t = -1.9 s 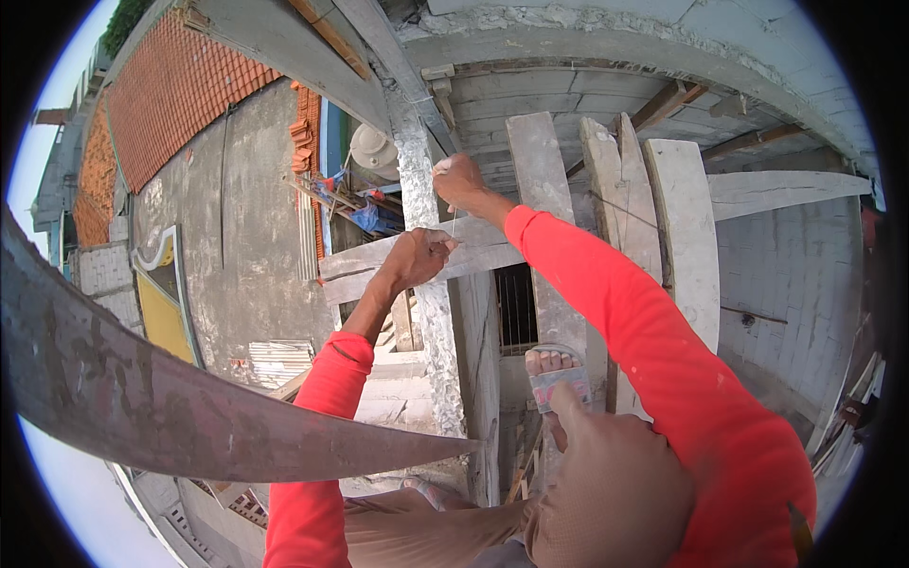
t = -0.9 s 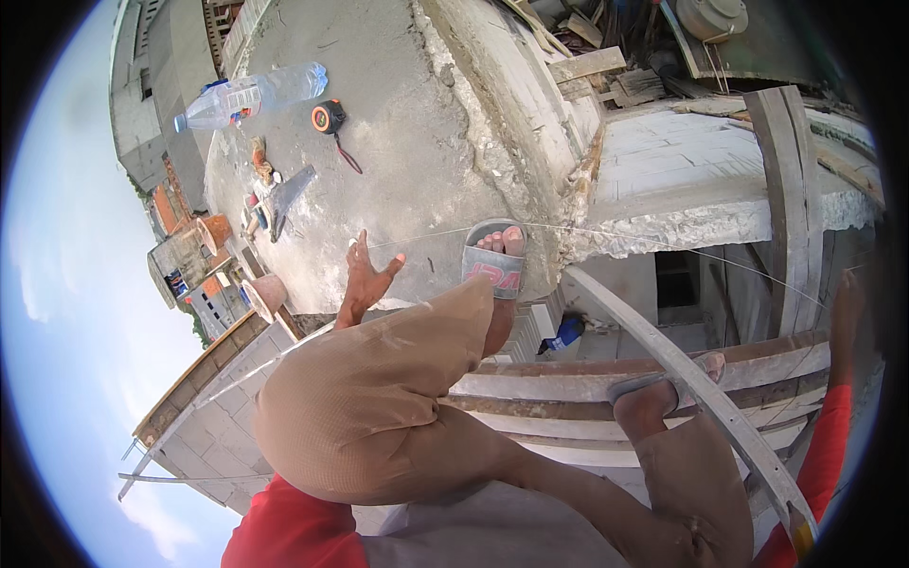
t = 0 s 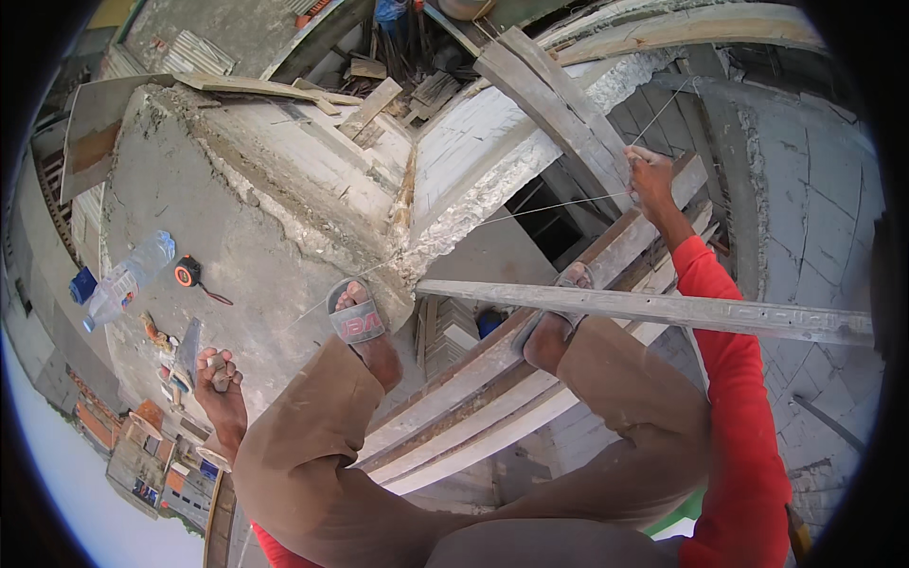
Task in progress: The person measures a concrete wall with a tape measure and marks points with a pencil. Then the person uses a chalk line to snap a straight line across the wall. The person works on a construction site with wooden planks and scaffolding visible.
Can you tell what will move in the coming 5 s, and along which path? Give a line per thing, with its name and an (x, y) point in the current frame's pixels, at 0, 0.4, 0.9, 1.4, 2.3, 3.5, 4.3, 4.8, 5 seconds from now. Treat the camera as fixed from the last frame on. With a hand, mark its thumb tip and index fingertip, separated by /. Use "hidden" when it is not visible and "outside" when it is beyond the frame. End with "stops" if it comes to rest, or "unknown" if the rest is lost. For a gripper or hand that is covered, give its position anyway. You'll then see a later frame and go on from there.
thin white string line: (490, 222) (504, 295) (488, 314) (604, 150) (533, 247) (238, 416) (294, 495) (276, 495) (284, 512)
small white stone weight: (219, 373) (208, 492) (334, 381) (428, 377) (536, 364) (483, 465) hidden hidden hidden
left hand: (210, 364)/(211, 353) (213, 480)/(228, 486) (367, 370)/(368, 357) (567, 221)/(566, 216) (392, 386)/(392, 405) (181, 470)/(186, 484) (250, 513)/(257, 517) (218, 464)/(221, 458) (213, 482)/(213, 468)
right hand: (630, 153)/(624, 148) (591, 211)/(580, 204) (587, 224)/(573, 214) (560, 199)/(544, 188) (544, 341)/(536, 336) (465, 465)/(490, 443) (257, 537)/(255, 517) (226, 512)/(233, 505) (230, 513)/(238, 505)

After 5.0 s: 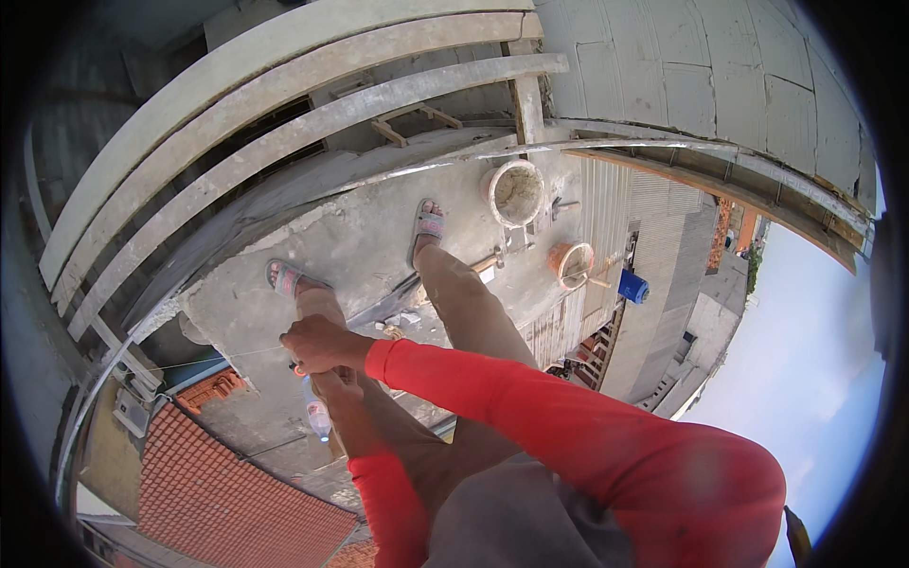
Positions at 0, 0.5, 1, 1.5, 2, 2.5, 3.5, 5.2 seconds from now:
thin white string line: (227, 356) (242, 350) (318, 326) (389, 305) (493, 276) (473, 257) (487, 205) (561, 148)
small white stone weight: hidden hidden (350, 330) (423, 322) (526, 287) (514, 264) (495, 227) (534, 181)
whitish mortar bucket: (516, 193) (516, 193) (516, 193) (516, 193) (516, 193) (516, 193) (541, 288) (559, 261)
left hand: (303, 369)/(307, 361) (275, 354)/(276, 356) (301, 328)/(298, 334) (370, 298)/(366, 306) (473, 266)/(471, 272) (474, 248)/(470, 251) (481, 189)/(478, 194) (553, 137)/(549, 139)
right hand: (305, 361)/(299, 349) (303, 348)/(304, 349) (344, 330)/(338, 335) (419, 321)/(406, 322) (527, 289)/(510, 289) (479, 262)/(478, 259) (513, 313)/(510, 311) (560, 161)/(556, 167)

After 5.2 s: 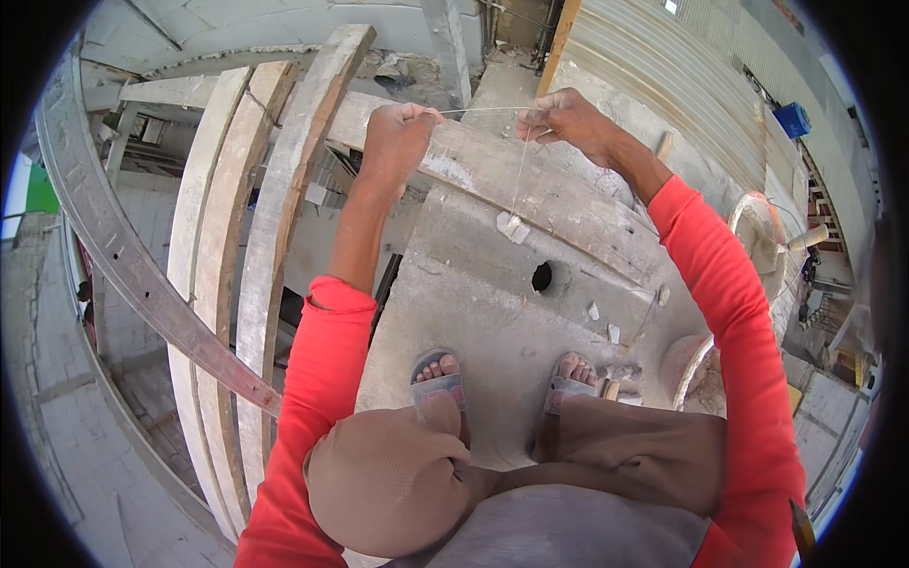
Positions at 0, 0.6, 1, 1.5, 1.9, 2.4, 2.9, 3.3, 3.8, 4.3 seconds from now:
thin white string line: (483, 109) (472, 122) (473, 162) (507, 111) (463, 98) (468, 81) (481, 209) (535, 146) (520, 131) (455, 192)
small white stone weight: (513, 227) (508, 221) (498, 222) (572, 157) (563, 146) (498, 89) (588, 133) (588, 133) (586, 129) (582, 169)
left hand: (436, 120)/(442, 130) (436, 91)/(441, 100) (459, 109)/(464, 117) (448, 99)/(454, 105) (456, 97)/(458, 106) (452, 95)/(458, 101) (559, 161)/(551, 159) (617, 161)/(568, 95) (594, 146)/(567, 121) (606, 342)/(599, 304)
right hand: (521, 126)/(535, 142) (512, 178)/(506, 183) (519, 260)/(512, 246) (571, 155)/(566, 130) (479, 109)/(476, 109) (489, 69)/(490, 63) (556, 84)/(557, 78) (591, 70)/(613, 74) (577, 53)/(577, 40) (542, 66)/(530, 50)

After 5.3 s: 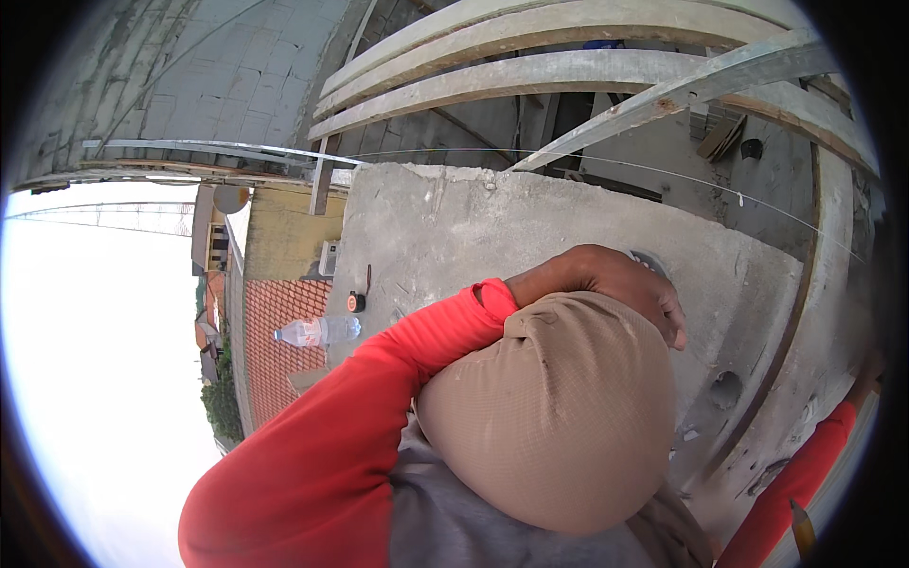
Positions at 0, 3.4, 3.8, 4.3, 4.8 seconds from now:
thin white string line: hidden (602, 144) (740, 180) (750, 179) (743, 171)
left hand: (678, 342)/(670, 344) (627, 354)/(644, 353) (631, 354)/(619, 359) (628, 349)/(616, 351) (620, 335)/(609, 342)

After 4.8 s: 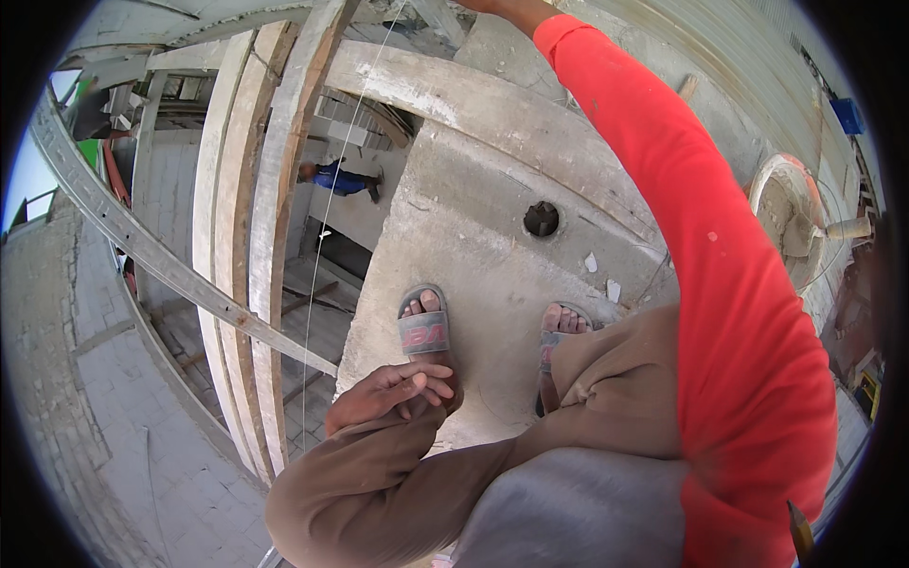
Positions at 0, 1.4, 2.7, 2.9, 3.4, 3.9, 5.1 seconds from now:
thin white string line: (331, 199) (371, 203) (359, 154) (366, 151) (366, 162) (341, 218) (375, 181)
left hand: (424, 379)/(446, 375) (326, 439)/(322, 362) (397, 451)/(384, 366) (411, 451)/(396, 356) (276, 324)/(295, 308) (377, 398)/(409, 401) outside/(428, 525)

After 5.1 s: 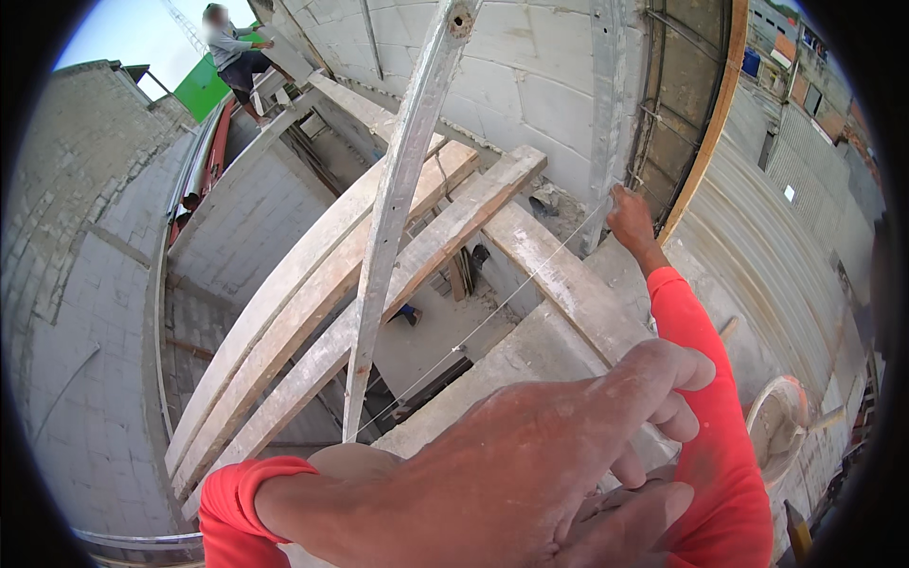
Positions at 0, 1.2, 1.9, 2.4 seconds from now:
thin white string line: (483, 325) (494, 329) (487, 345) (475, 361)
left hand: (680, 506)/(698, 429) (510, 500)/(520, 451) (542, 514)/(552, 468) (529, 514)/(535, 450)
right hand: (617, 212)/(613, 193) (616, 231)/(613, 216) (615, 239)/(611, 220) (617, 243)/(611, 224)

